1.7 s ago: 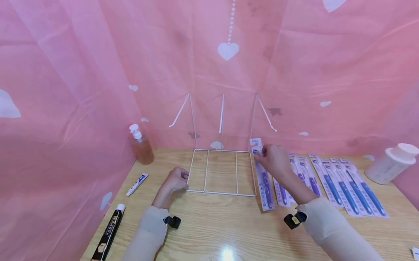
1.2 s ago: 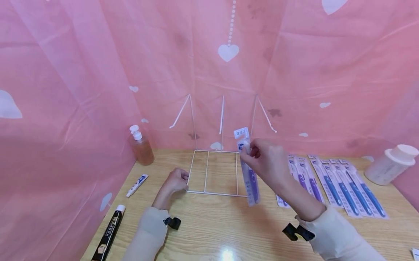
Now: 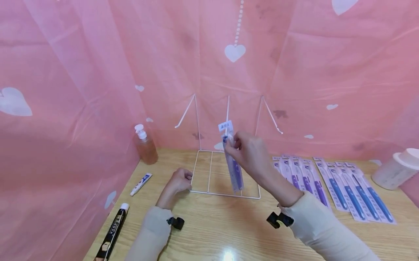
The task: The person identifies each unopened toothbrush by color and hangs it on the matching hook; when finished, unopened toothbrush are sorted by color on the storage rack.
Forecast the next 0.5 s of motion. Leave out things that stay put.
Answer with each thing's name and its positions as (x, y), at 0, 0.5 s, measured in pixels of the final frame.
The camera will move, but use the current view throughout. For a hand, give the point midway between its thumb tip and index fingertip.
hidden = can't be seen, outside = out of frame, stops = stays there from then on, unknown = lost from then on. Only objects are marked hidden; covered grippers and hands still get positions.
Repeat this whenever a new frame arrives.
packaged purple toothbrush: (232, 157) (225, 140)
right hand: (238, 145) (233, 126)

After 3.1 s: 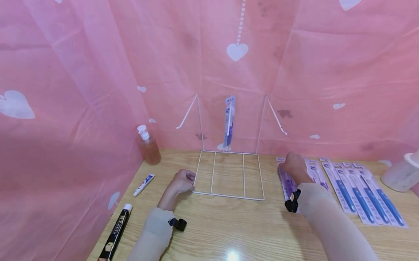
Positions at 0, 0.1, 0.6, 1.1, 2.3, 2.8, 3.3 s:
packaged purple toothbrush: (287, 183) (287, 183) (281, 180) (264, 171) (238, 164) (235, 161) (229, 142)
right hand: (290, 167) (289, 166) (283, 158) (268, 152) (242, 149) (239, 145) (237, 129)

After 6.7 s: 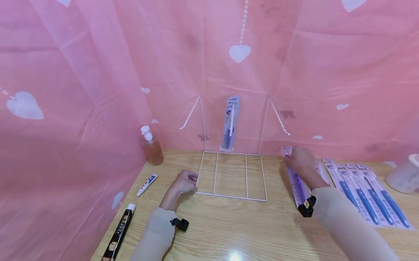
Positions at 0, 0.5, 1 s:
packaged purple toothbrush: (297, 181) (281, 168) (260, 162)
right hand: (297, 159) (281, 151) (266, 150)

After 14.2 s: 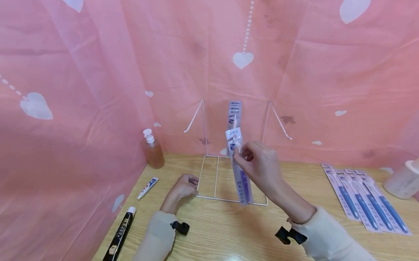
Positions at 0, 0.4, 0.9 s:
packaged purple toothbrush: (240, 167) (235, 162) (229, 147)
right hand: (245, 154) (242, 150) (240, 136)

